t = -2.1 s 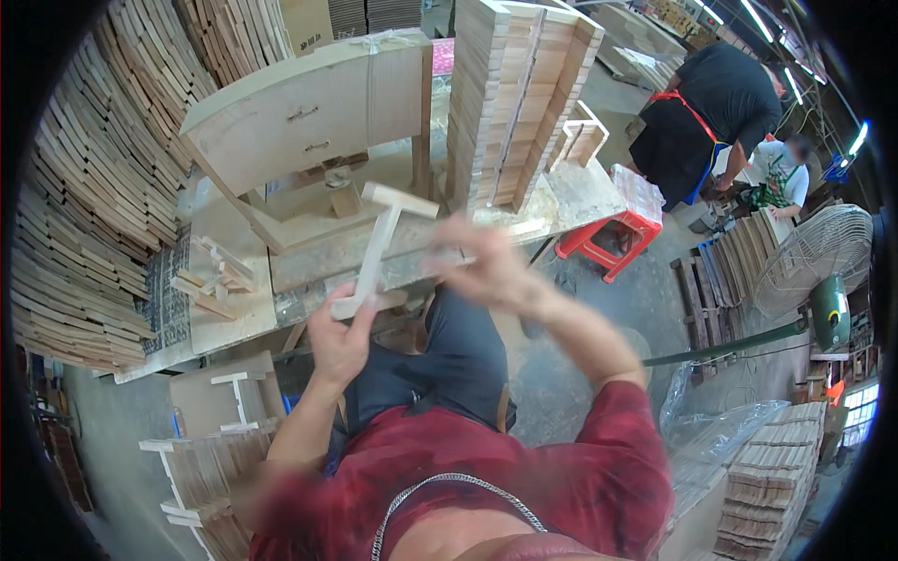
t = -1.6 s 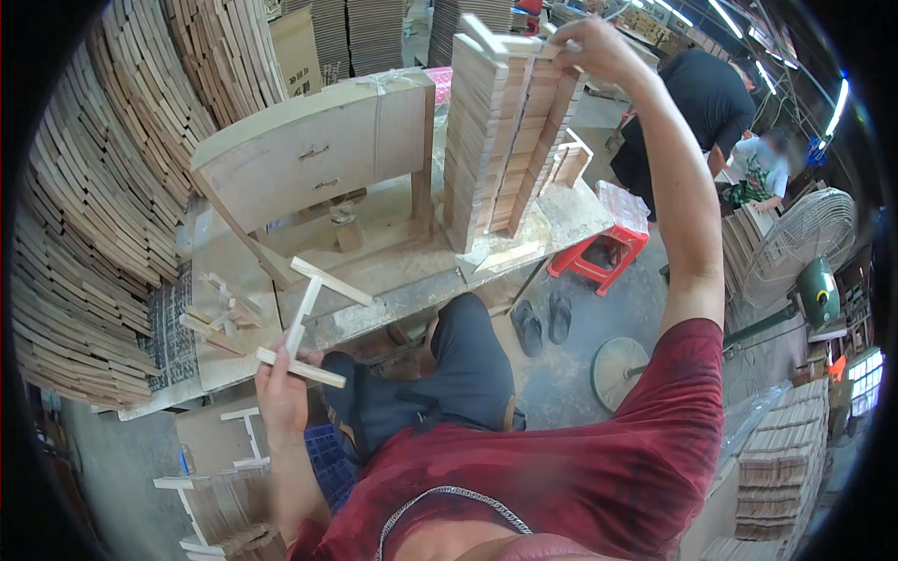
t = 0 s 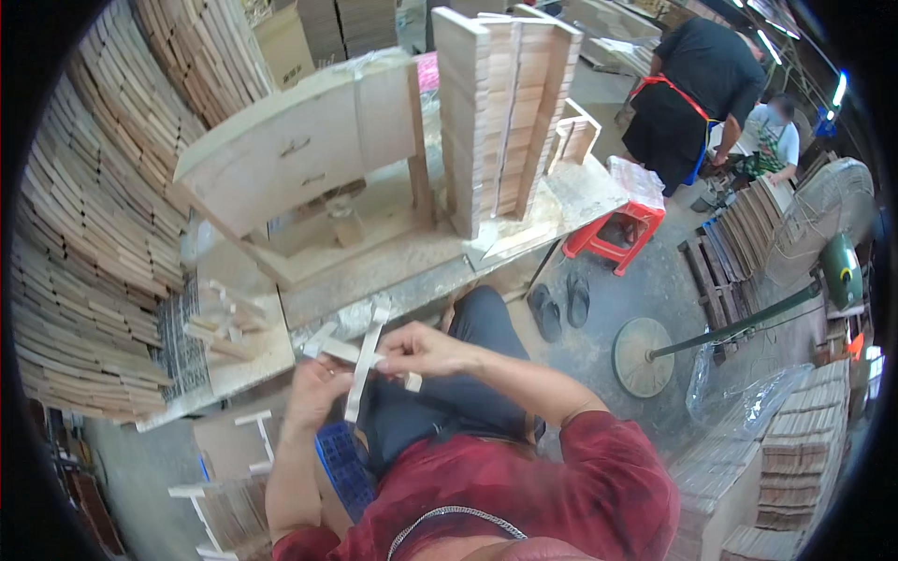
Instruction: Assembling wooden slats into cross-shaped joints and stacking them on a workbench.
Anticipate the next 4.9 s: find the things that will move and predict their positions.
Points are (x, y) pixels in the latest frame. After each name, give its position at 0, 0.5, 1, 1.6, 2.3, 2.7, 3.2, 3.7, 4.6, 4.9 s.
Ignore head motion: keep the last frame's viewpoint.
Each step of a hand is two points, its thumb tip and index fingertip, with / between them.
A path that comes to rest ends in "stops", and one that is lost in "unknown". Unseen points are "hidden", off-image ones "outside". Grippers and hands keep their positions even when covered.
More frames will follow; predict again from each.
H-shaped wooden frame: (365, 362) (383, 356) (361, 335) (346, 224) (338, 218) (335, 213) (320, 315) (195, 299) (243, 320) (240, 314)
H-shaped wooden frame: (356, 356) (372, 352) (370, 333) (345, 225) (346, 212) (345, 206) (325, 302) (188, 302) (242, 318) (242, 311)
left hand: (352, 378)/(354, 350) (381, 360)/(382, 351) (341, 330)/(356, 333) (338, 261)/(327, 265) (329, 236)/(318, 228) (327, 233)/(317, 230) (307, 335)/(310, 324) (256, 342)/(233, 350) (257, 337)/(244, 352) (256, 338)/(236, 344)
right hand: (382, 368)/(380, 370) (378, 350)/(397, 370) (401, 347)/(408, 336) (374, 240)/(384, 236) (364, 217)/(377, 214) (359, 216)/(375, 214) (399, 309)/(362, 302) (212, 266)/(213, 258) (261, 327)/(261, 293) (275, 339)/(275, 307)

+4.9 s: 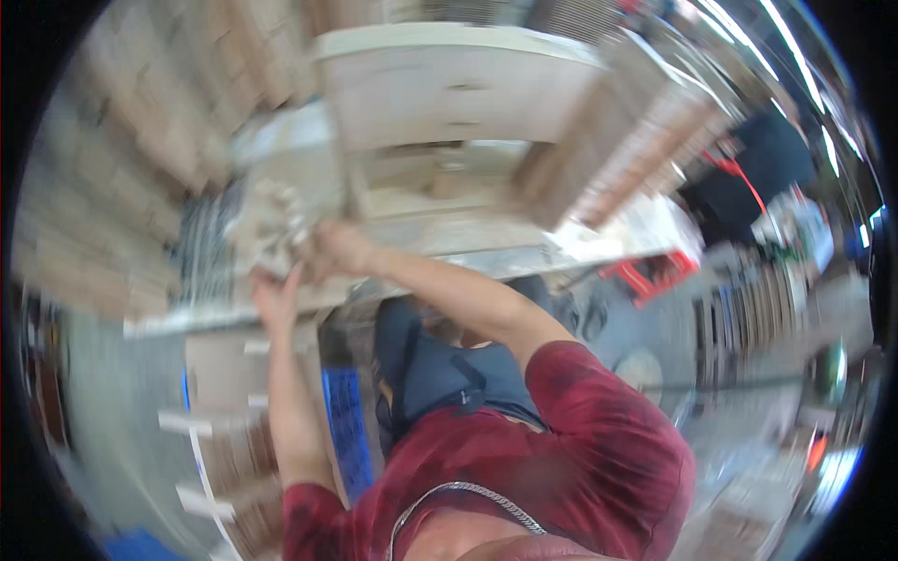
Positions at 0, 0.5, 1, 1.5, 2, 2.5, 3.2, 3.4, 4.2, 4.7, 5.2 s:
H-shaped wooden frame: (273, 378) (271, 377) (268, 377) (291, 372) (453, 324) (447, 323) (425, 293) (447, 259) (437, 162) (434, 194) (278, 210)
H-shaped wooden frame: hidden hidden (670, 77) (437, 301) (442, 323) (437, 322) (422, 292) (448, 258) (442, 158) (442, 183) (291, 191)
left hand: (295, 268)/(268, 269) (311, 343)/(285, 338) (281, 376)/(280, 377) (311, 398)/(311, 393) (435, 347)/(435, 340) (440, 334)/(438, 318) (417, 291)/(421, 296) (424, 277)/(428, 274) (424, 187)/(409, 191) (410, 218)/(400, 218) (277, 278)/(249, 285)
right hand: (320, 275)/(328, 241) (724, 98)/(721, 71) (735, 154)/(734, 135) (458, 326)/(460, 318) (463, 345)/(456, 331) (456, 328)/(451, 327) (470, 323)/(470, 303) (483, 282)/(484, 275) (462, 177)/(474, 177) (496, 220)/(474, 205) (349, 189)/(334, 184)

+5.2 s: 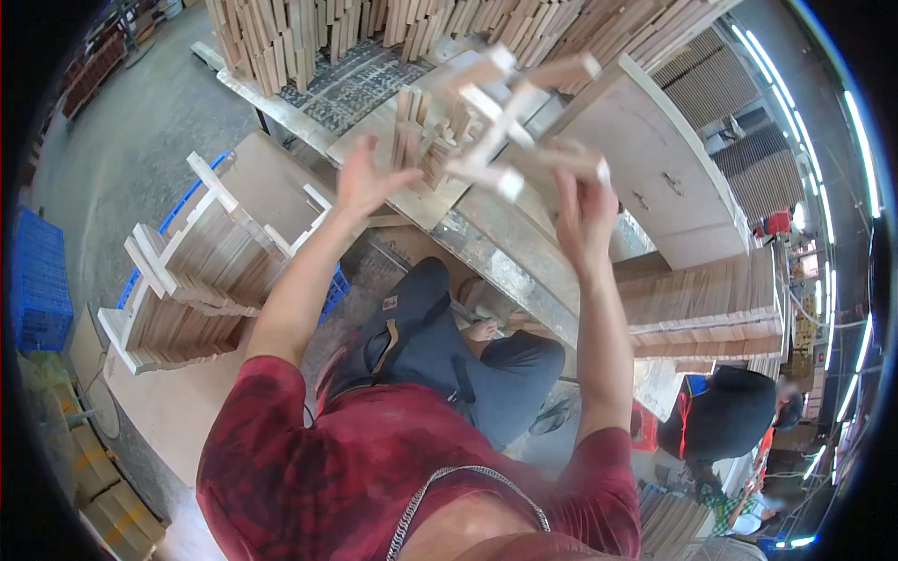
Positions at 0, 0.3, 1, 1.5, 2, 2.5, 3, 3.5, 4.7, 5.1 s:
H-shaped wooden frame: (502, 123) (447, 117) (443, 145) hidden hidden hidden hidden hidden hidden hidden
H-shaped wooden frame: (505, 122) (449, 117) (446, 145) hidden hidden hidden hidden hidden hidden hidden
H-shaped wooden frame: (137, 306) (137, 306) hidden hidden (145, 304) (224, 134) (541, 340) (536, 331) (504, 216) (458, 79)
H-shaped wooden frame: hidden hidden hidden (779, 302) (785, 278) (547, 291) (534, 322) (529, 321) (496, 214) (464, 81)
left hand: (413, 162)/(383, 142) (420, 173)/(401, 147) (426, 172)/(399, 142) (393, 183)/(372, 147) (181, 249)/(157, 230) (240, 242)/(244, 222) (522, 350)/(517, 337) (523, 334)/(527, 322) (472, 229)/(480, 188) (433, 172)/(401, 135)
right hand: (560, 170)/(554, 155) (496, 116)/(495, 112) (477, 149)/(470, 145) (768, 337)/(786, 323) (781, 327)/(787, 321) (520, 321)/(522, 313) (529, 351)/(520, 346) (531, 336)/(520, 331) (553, 204)/(533, 193) (515, 79)/(511, 79)

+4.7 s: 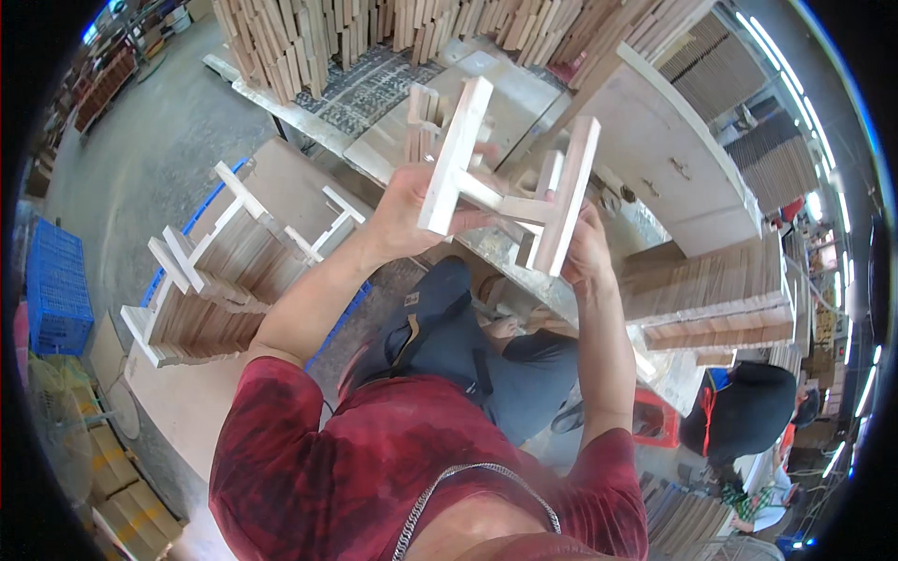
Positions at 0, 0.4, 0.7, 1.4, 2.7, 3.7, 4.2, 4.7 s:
H-shaped wooden frame: (508, 205) (464, 79) (458, 94) (459, 118) (447, 133) hidden hidden hidden
H-shaped wooden frame: (502, 205) (464, 79) (459, 94) (459, 118) (450, 135) hidden hidden hidden
left hand: (479, 219)/(484, 179) (443, 170)/(409, 135) (437, 170)/(408, 137) (435, 180)/(407, 140) (448, 177)/(405, 135) (446, 177)/(415, 138) (451, 178)/(415, 135) (444, 183)/(406, 143)
right hand: (558, 192)/(539, 183) (514, 73)/(510, 73) (502, 77)/(499, 76) (505, 121)/(514, 126) (493, 110)/(504, 108) (422, 146)/(435, 151) (397, 121)/(428, 161) (411, 117)/(445, 143)

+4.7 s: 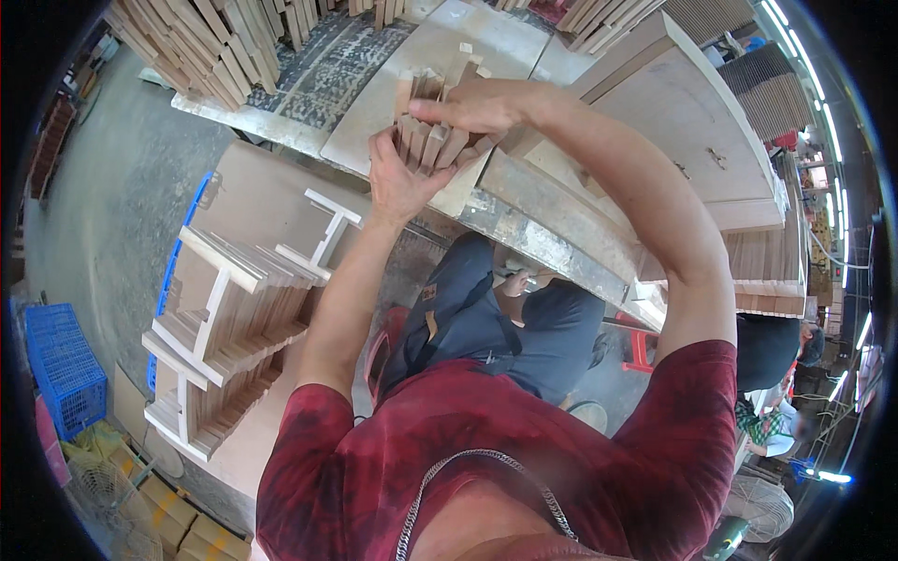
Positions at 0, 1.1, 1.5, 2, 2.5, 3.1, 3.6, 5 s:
H-shaped wooden frame: (216, 297) (216, 297) (216, 297) (216, 297) (216, 297) (137, 286) (569, 309) (544, 253)
H-shaped wooden frame: hidden hidden hidden (806, 272) (812, 234) (580, 291) (579, 310) (549, 259)
nested stack of wooden cross joints: (442, 123) (437, 117) (455, 85) (454, 40) (468, 54) stops
left hand: (450, 167)/(397, 128) (446, 166)/(397, 130) (453, 134)/(413, 98) (431, 76)/(408, 39) (341, 304)/(324, 281) (192, 344)/(181, 327) (553, 323)/(547, 312) (539, 251)/(538, 247)
right hand: (407, 109)/(446, 124) (388, 114)/(442, 126) (553, 258)/(564, 226) (801, 300)/(819, 286) (812, 290)/(814, 286) (568, 303)/(569, 289) (565, 332)/(563, 316) (592, 279)/(558, 289)

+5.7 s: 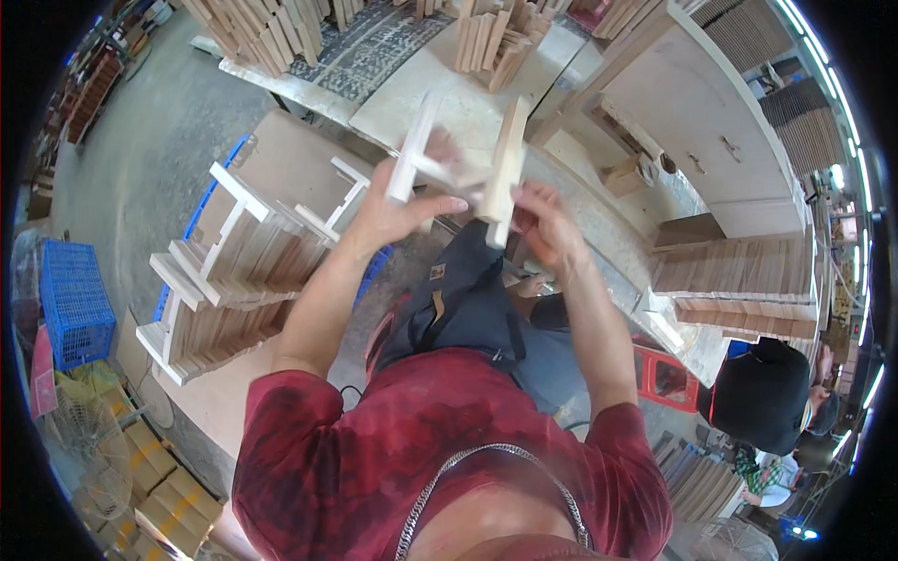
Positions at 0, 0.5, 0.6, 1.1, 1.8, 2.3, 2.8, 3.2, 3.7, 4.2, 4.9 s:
H-shaped wooden frame: (460, 180) (460, 110) (457, 110) (457, 110) (457, 110) (457, 110) (457, 110) (457, 110) (457, 110) (457, 110) hidden
H-shaped wooden frame: (456, 177) (457, 109) (456, 111) (456, 111) (456, 111) (456, 111) (456, 111) (456, 111) (456, 111) (456, 111) hidden
H-shaped wooden frame: (347, 202) (347, 201) (347, 198) (335, 186) (494, 268) (603, 321) (595, 306) (599, 308) (561, 258) (471, 69) (459, 108)
H-shaped wooden frame: hidden hidden hidden (822, 298) (664, 297) (586, 291) (580, 291) (582, 294) (553, 256) (469, 66) (461, 109)
left hand: (459, 197)/(446, 148) (361, 210)/(352, 197) (352, 205)/(345, 196) (329, 184)/(326, 188) (461, 287)/(467, 259) (575, 324)/(574, 310) (573, 306)/(572, 294) (575, 306)/(581, 293) (534, 261)/(537, 229) (430, 139)/(415, 117) (448, 144)/(423, 137)
right hand: (515, 186)/(506, 186) (490, 141)/(501, 131) (498, 162)/(511, 146) (822, 326)/(833, 320) (652, 340)/(667, 328) (581, 328)/(591, 307) (578, 322)/(583, 299) (590, 304)/(579, 302) (621, 260)/(596, 249) (522, 76)/(517, 64) (476, 141)/(497, 125)

